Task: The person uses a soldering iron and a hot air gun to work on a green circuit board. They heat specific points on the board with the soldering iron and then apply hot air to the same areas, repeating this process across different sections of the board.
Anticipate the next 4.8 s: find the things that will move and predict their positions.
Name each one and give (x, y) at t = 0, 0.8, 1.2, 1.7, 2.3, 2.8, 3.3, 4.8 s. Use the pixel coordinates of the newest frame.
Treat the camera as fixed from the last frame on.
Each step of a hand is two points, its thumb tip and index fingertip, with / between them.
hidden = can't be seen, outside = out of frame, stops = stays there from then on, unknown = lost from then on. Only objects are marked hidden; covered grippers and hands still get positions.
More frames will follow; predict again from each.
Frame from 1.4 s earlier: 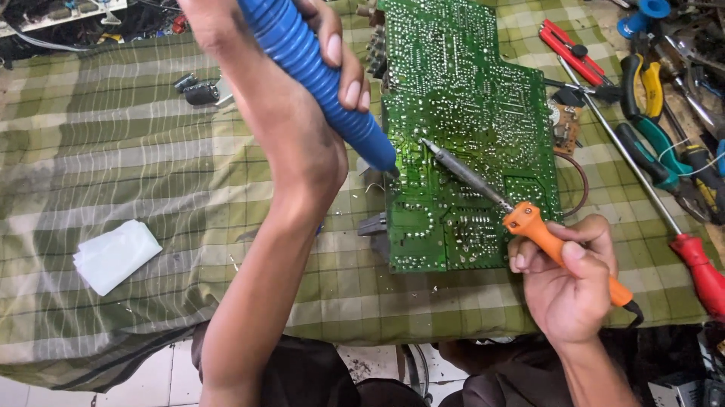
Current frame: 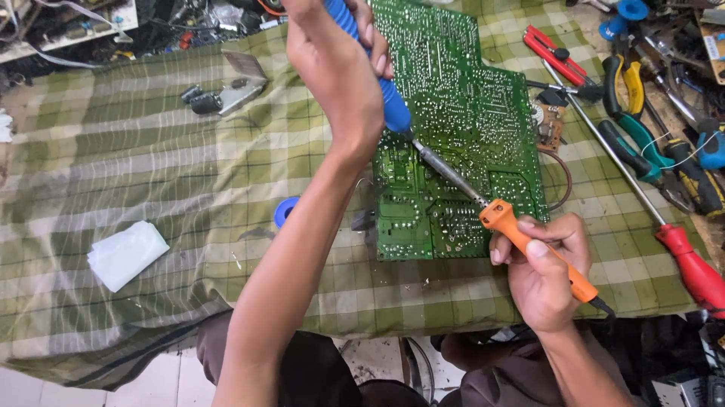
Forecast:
blue desoldering pump: (360, 51) (382, 328) (400, 377) (364, 247) (219, 151) (222, 150) (211, 149) (213, 148)
orange soldering iron: (498, 216) (563, 210) (481, 277) (578, 195) (490, 204) stops
left hand: outside/(355, 8) (353, 304)/(347, 319) (376, 335)/(365, 368) (368, 257)/(355, 250) (173, 151)/(254, 167) (180, 149)/(256, 167) (169, 148)/(247, 167) (169, 149)/(247, 165)
right hand: (534, 246)/(531, 239) (623, 292)/(591, 256) (524, 368)/(505, 334) (608, 253)/(590, 229) (523, 234)/(524, 222) (532, 219)/(530, 213) (531, 224)/(537, 217) (526, 227)/(532, 219)

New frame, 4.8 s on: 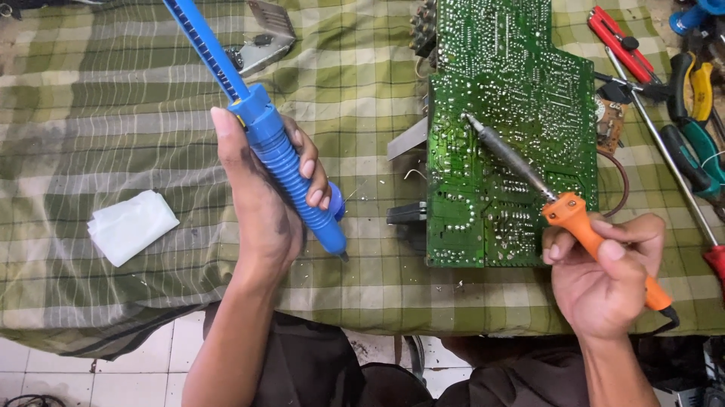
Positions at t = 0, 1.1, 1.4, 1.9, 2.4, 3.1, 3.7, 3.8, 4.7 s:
blue desoldering pump: (263, 124) (276, 126) stops
left hand: (211, 123)/(299, 149) (228, 122)/(308, 151) stops
right hand: (603, 247)/(611, 239) (605, 245)/(611, 239) (594, 252)/(601, 246) (590, 256)/(598, 247) (590, 258)/(598, 248) (584, 260)/(594, 254) stops

